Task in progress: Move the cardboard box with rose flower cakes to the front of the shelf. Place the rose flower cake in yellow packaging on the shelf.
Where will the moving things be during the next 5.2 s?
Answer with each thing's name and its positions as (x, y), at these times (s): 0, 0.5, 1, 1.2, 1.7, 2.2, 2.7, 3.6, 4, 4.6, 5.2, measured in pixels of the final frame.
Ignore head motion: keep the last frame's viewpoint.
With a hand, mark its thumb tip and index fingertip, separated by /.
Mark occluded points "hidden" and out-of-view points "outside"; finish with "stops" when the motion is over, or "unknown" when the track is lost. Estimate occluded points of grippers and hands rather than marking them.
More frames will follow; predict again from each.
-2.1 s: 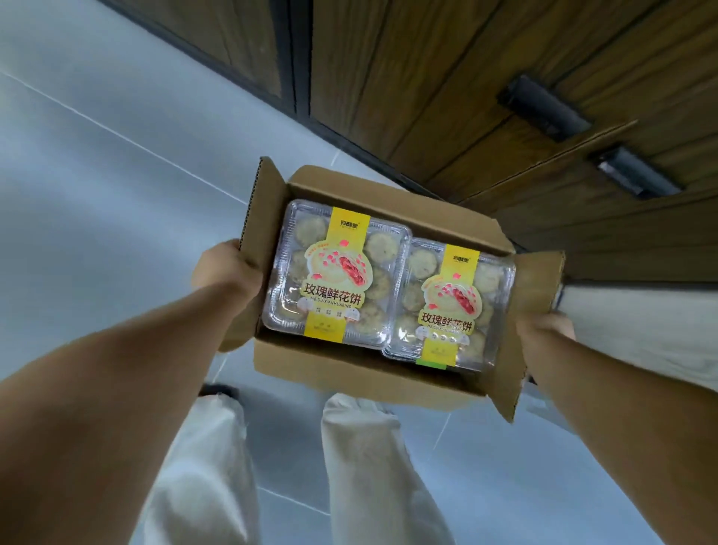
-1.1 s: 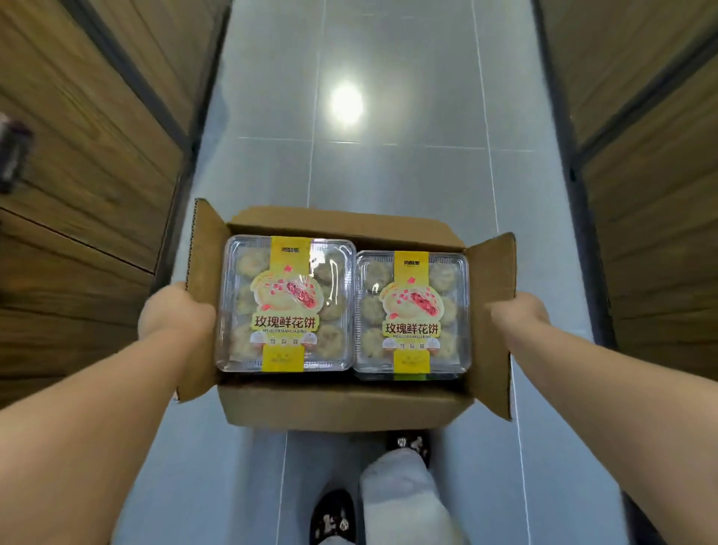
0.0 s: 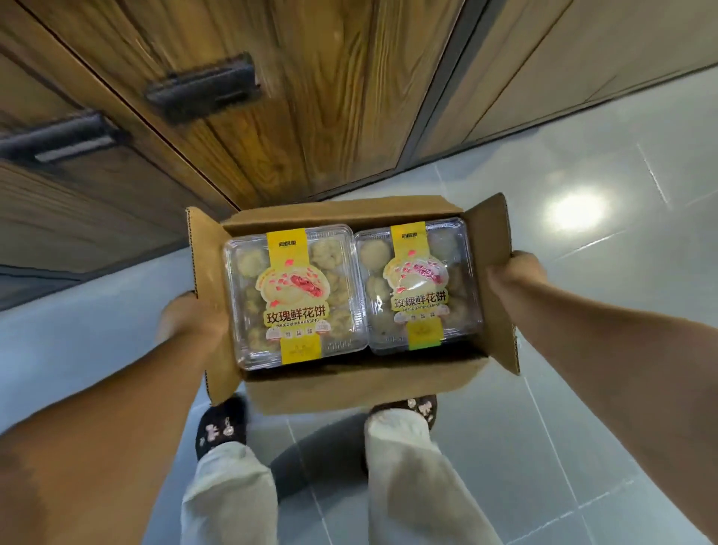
open cardboard box: (355, 301) (375, 282) stops
yellow-label rose cake pack: (295, 296) (327, 289) (326, 294) (327, 293) (243, 337) hidden hidden hidden hidden hidden hidden
yellow-label rose cake pack: (417, 284) (438, 256) stops
left hand: (213, 303)/(207, 307) (259, 311)/(241, 305) (296, 339)/(263, 319) (297, 317)/(266, 317) (131, 350)/(126, 422) unknown
right hand: (497, 267)/(492, 268) (506, 229)/(521, 211) (406, 294)/(412, 268) (383, 292)/(392, 285) (368, 282)/(376, 311) unknown

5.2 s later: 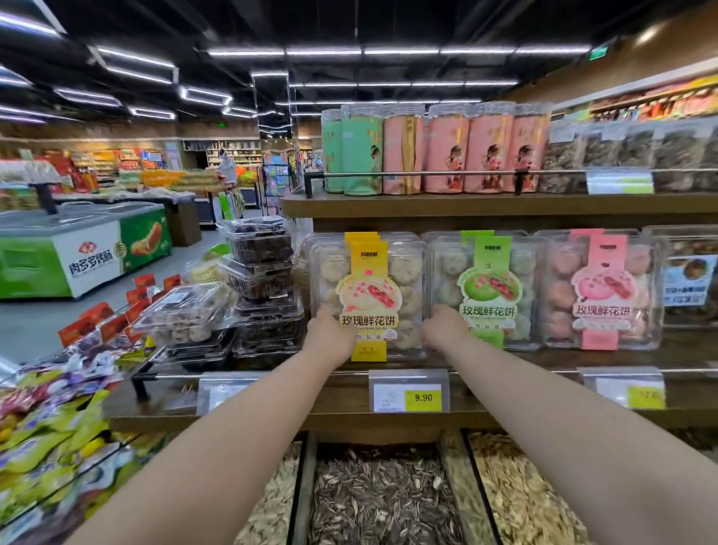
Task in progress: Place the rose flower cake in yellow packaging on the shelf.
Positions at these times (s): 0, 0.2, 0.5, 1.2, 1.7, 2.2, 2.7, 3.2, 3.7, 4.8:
left hand: (348, 326)/(333, 311) (368, 332)/(358, 314) (451, 463)/(461, 459) unknown
right hand: (423, 325)/(425, 323) (434, 332)/(433, 328) (507, 466)/(534, 480) unknown

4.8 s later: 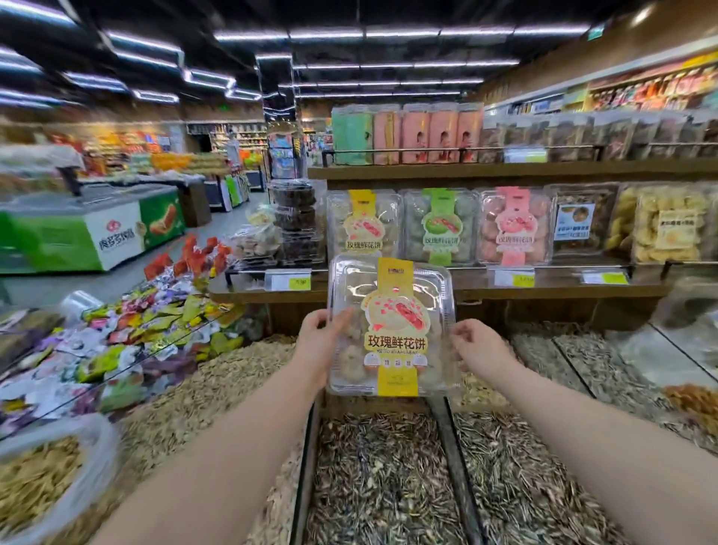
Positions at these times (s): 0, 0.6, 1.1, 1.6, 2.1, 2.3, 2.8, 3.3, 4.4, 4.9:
yellow-label rose cake pack: (394, 327) (370, 235) (367, 232) stops
left hand: (352, 309)/(343, 316) (331, 224)/(335, 224) (342, 232)/(333, 230) (358, 245)/(356, 246) (519, 383)/(526, 382) (646, 539)/(649, 533) outside outside outside outside
right hand: (451, 337)/(448, 334) (416, 238)/(418, 236) (407, 240)/(408, 238) (407, 250)/(414, 246) (541, 402)/(552, 406) outside outside outside outside outside

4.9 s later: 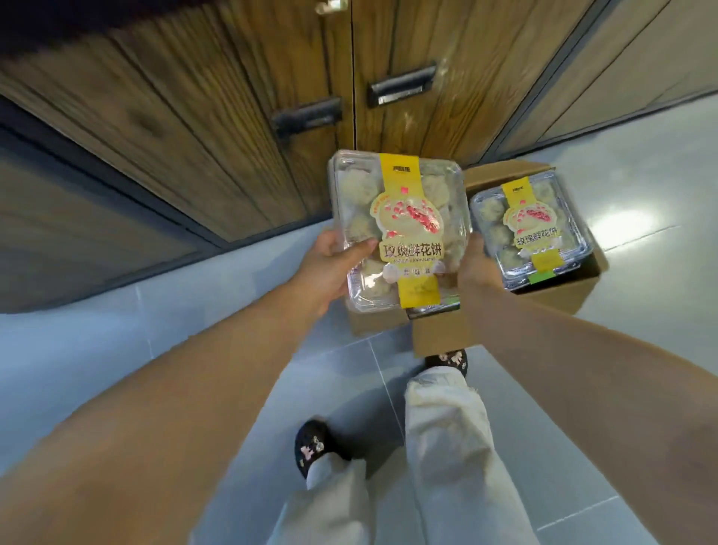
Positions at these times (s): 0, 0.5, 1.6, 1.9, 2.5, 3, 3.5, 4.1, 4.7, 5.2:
yellow-label rose cake pack: (531, 226) (531, 226) (531, 226) (531, 226) (531, 226) (531, 226) (531, 226) (531, 226) (531, 226) (517, 230)

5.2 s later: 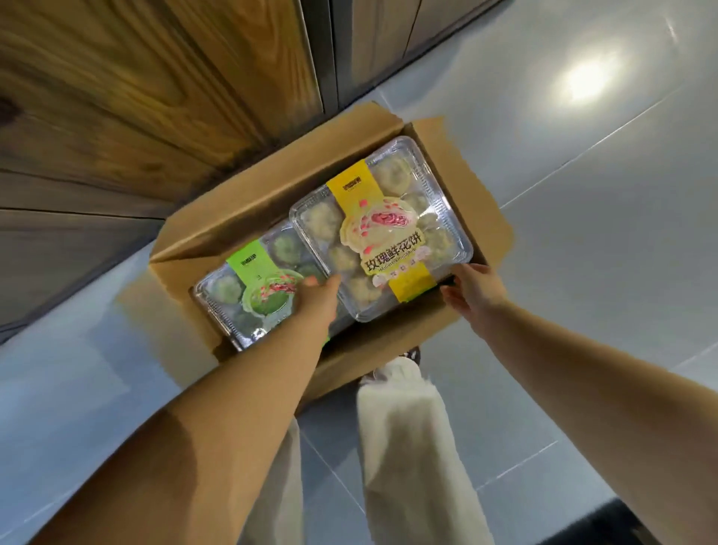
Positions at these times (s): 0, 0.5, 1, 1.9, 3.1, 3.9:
yellow-label rose cake pack: (381, 229) (378, 236) (282, 370) hidden hidden hidden
left hand: (339, 274)/(337, 287) (347, 275)/(331, 290) (222, 428)/(203, 429) unknown
right hand: (451, 272)/(450, 273) (448, 257)/(461, 258) (372, 340)/(377, 364) unknown

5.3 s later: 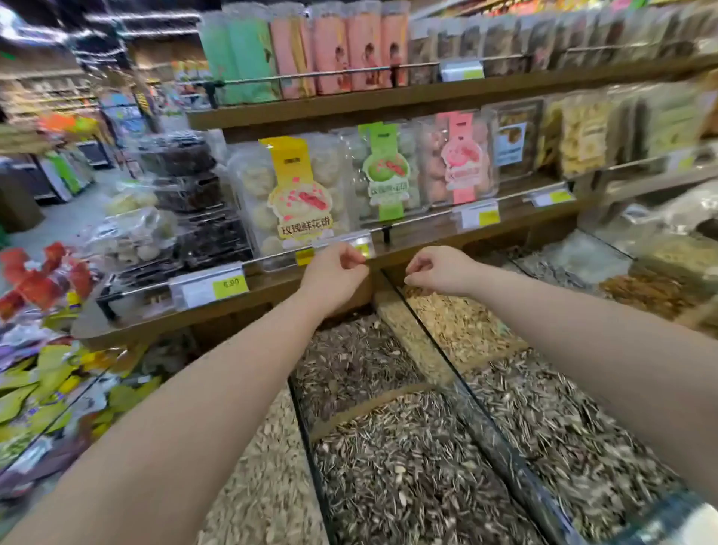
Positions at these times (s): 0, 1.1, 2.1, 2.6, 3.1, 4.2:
left hand: (365, 267)/(364, 261) outside outside outside outside outside/(693, 421)
right hand: (405, 280)/(409, 278) outside outside outside outside outside

